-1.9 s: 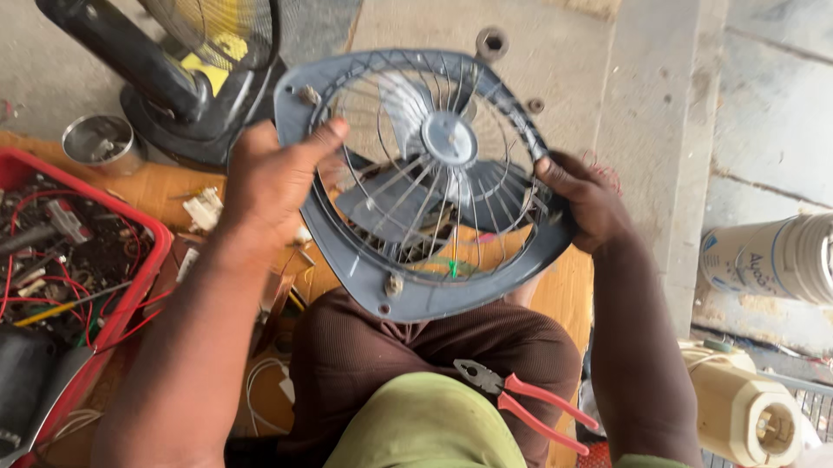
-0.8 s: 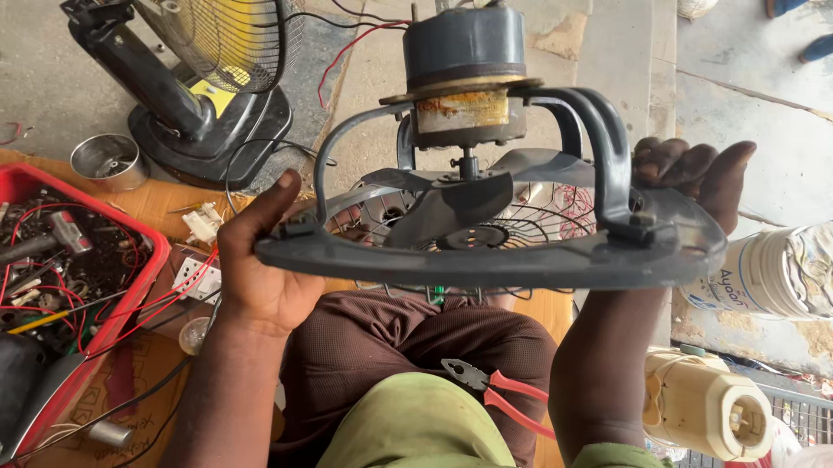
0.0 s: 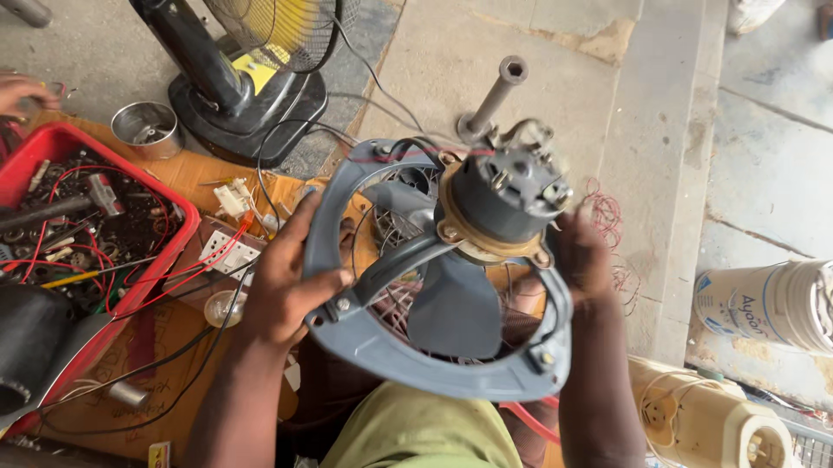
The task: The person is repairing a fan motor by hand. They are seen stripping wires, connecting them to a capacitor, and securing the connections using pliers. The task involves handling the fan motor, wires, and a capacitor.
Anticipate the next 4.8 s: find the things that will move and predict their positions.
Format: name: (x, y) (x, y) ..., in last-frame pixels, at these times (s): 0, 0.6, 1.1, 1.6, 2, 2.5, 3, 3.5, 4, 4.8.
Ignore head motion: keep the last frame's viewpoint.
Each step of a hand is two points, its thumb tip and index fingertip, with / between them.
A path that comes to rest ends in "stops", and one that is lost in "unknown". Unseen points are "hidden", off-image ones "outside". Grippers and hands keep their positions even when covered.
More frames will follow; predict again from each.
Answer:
grey-blue exhaust fan with motor: (456, 254) (438, 222) (428, 210) (435, 230) (414, 231) (408, 214) (412, 205) (428, 215) (410, 242) (409, 225)
left hand: (344, 280)/(328, 194) (363, 227)/(360, 201) (378, 158)/(403, 175) (376, 134)/(432, 164) (342, 215)/(337, 206) (88, 231)/(3, 211) (325, 222)/(318, 208) (351, 242)/(340, 227) (342, 245)/(337, 234) (299, 244)/(289, 230)
right hand: (565, 210)/(536, 188) (538, 209)/(540, 189) (537, 199)/(534, 183) (523, 211)/(524, 195) (538, 223)/(537, 207) (551, 194)/(537, 187) (553, 228)/(521, 214) (521, 250)/(517, 240) (557, 270)/(546, 261) (508, 256)/(499, 251)

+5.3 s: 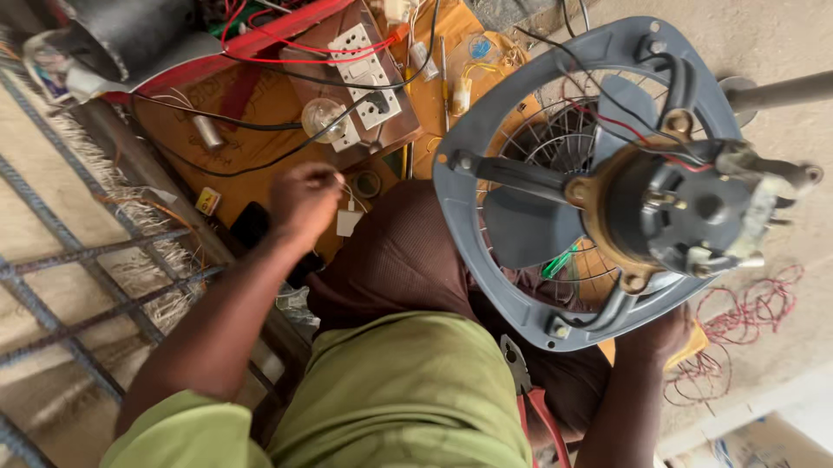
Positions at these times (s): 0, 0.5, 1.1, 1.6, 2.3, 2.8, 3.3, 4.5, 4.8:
grey-blue exhaust fan with motor: (612, 189) (629, 194) (659, 230) (656, 251) (633, 245) (633, 245) (633, 245) (630, 254) (630, 257)
silver cylindrical capacitor with white leads: (423, 61) (423, 61) (423, 61) (460, 84) outside (565, 90) (795, 309) (744, 297) (756, 308)
left hand: (341, 177)/(340, 176) (308, 205)/(309, 198) (440, 216)/(423, 214) (468, 96)/(456, 88) outside outside (761, 323)/(802, 276) (702, 322)/(725, 293) (723, 326)/(750, 301)
right hand: (630, 287)/(660, 280) (672, 323)/(677, 336) (635, 348)/(643, 355) (638, 339)/(649, 344) (647, 364)/(647, 359) outside outside (774, 281)/(800, 250) (768, 281)/(796, 247)

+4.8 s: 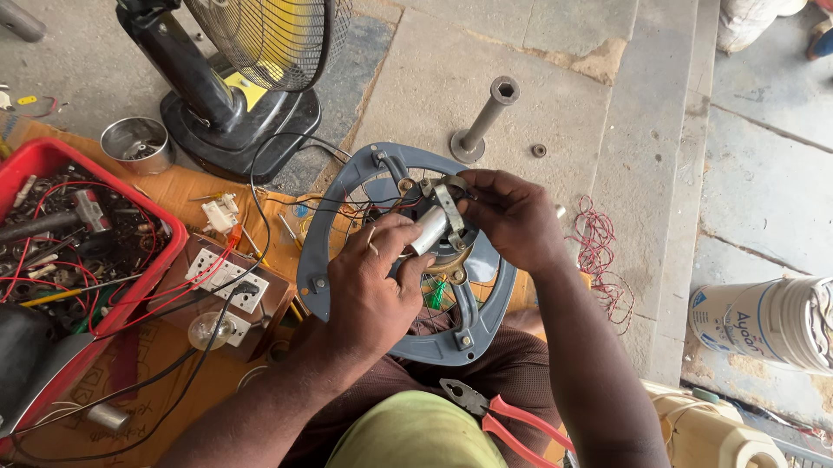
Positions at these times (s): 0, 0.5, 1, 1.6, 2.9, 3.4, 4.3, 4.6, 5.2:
silver cylindrical capacitor with white leads: (429, 230) (429, 235) (421, 245) (485, 191) (485, 151) (485, 157) (483, 197) (477, 199) (469, 207)
left hand: (427, 251)/(415, 231) (428, 254)/(416, 222) (415, 262)/(403, 232) (484, 191)/(485, 169) (472, 172)/(445, 164) (467, 166)/(452, 186) (433, 167)/(434, 152) (432, 177)/(446, 158) (451, 188)/(450, 167)
right hand: (462, 206)/(459, 180) (464, 204)/(458, 185) (464, 211)/(459, 191) (487, 224)/(494, 160) (500, 154)/(488, 136) (503, 157)/(490, 141) (493, 219)/(492, 178) (476, 227)/(492, 196) (469, 239)/(485, 213)

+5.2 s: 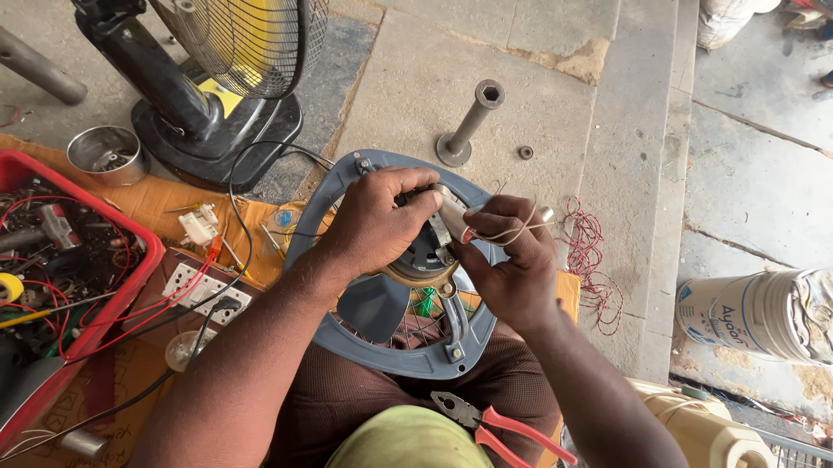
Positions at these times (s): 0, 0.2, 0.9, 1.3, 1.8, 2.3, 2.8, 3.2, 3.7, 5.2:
grey-blue exhaust fan with motor: (401, 257) (402, 259) (401, 260) (407, 257) (401, 253) (401, 254) (411, 262) (410, 248) (410, 248) (404, 230)
silver cylindrical capacitor with white leads: (454, 217) (454, 214) (456, 214) (476, 166) (354, 184) (397, 217) (394, 198) (389, 183) (669, 228) hidden
red-handled combination pliers: (487, 426) (487, 426) (487, 426) (487, 426) (487, 426) (487, 426) (487, 426) (487, 426) (487, 426) (514, 432)
left hand: (436, 198)/(434, 176) (438, 196)/(431, 188) (433, 193)/(428, 194) (421, 166)/(424, 174) (375, 193)/(360, 166) (391, 237)/(382, 211) (388, 221)/(374, 187) (380, 212)/(366, 174) (454, 224)/(440, 167) (399, 195)/(403, 187)
right hand: (456, 249)/(470, 223) (454, 248)/(460, 225) (477, 232)/(473, 210) (502, 203)/(507, 182) (485, 199)/(471, 195) (467, 196)/(458, 187) (438, 215)/(433, 189) (458, 212)/(449, 182) (626, 245)/(629, 233) outside

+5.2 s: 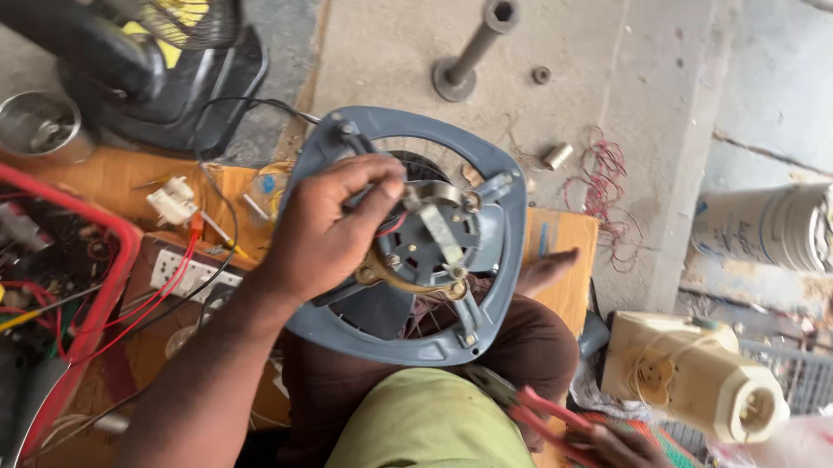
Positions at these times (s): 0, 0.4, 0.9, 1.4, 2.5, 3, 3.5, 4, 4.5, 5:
red-handled combination pliers: (527, 406) (567, 408) (612, 372) (562, 117) (414, 151) (412, 164) (348, 159) (390, 130) (366, 147) (425, 106)
left hand: (396, 194)/(399, 179) (386, 208)/(385, 178) (395, 179)/(418, 189) (412, 154)/(411, 190) (420, 158)/(424, 201) (423, 162)/(426, 201) (422, 163)/(425, 200) (421, 162)/(422, 202) (422, 161)/(421, 204) (423, 164)/(412, 203)
right hand: (606, 425)/(595, 420) (674, 391)/(622, 376) (707, 350)/(692, 329) (808, 81)/outside (581, 73)/outside (585, 88)/(565, 29) (499, 69)/outside outside (538, 23)/outside outside

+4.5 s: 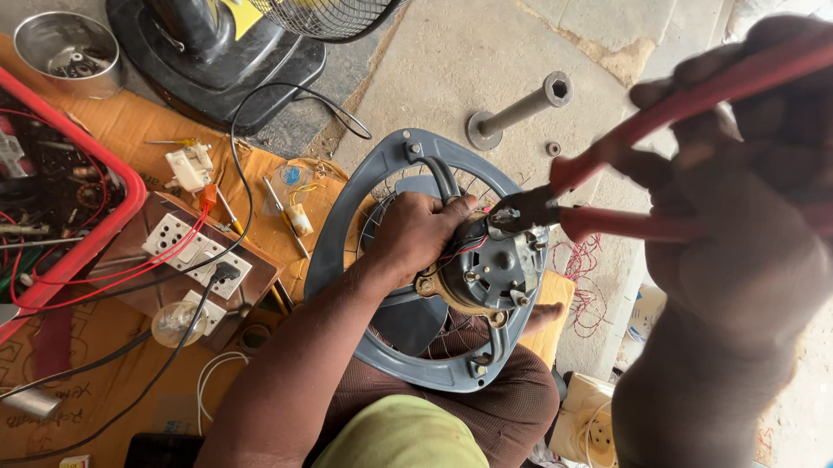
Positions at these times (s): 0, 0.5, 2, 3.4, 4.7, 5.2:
grey-blue exhaust fan with motor: (439, 260) (442, 260) (467, 257) (455, 256) (468, 249) (465, 249)
red-handled combination pliers: (575, 202) (612, 179) (524, 433) stops
left hand: (473, 199)/(456, 237) (474, 202)/(450, 234) (474, 218)/(489, 191) (477, 205)/(488, 189) (424, 193)/(438, 168) (408, 182)/(417, 183)
right hand: (702, 138)/(744, 60) (811, 92)/(813, 10) (606, 288)/(609, 263) (521, 239)/(505, 235) (497, 231)/(489, 232) (494, 242)/(483, 229)

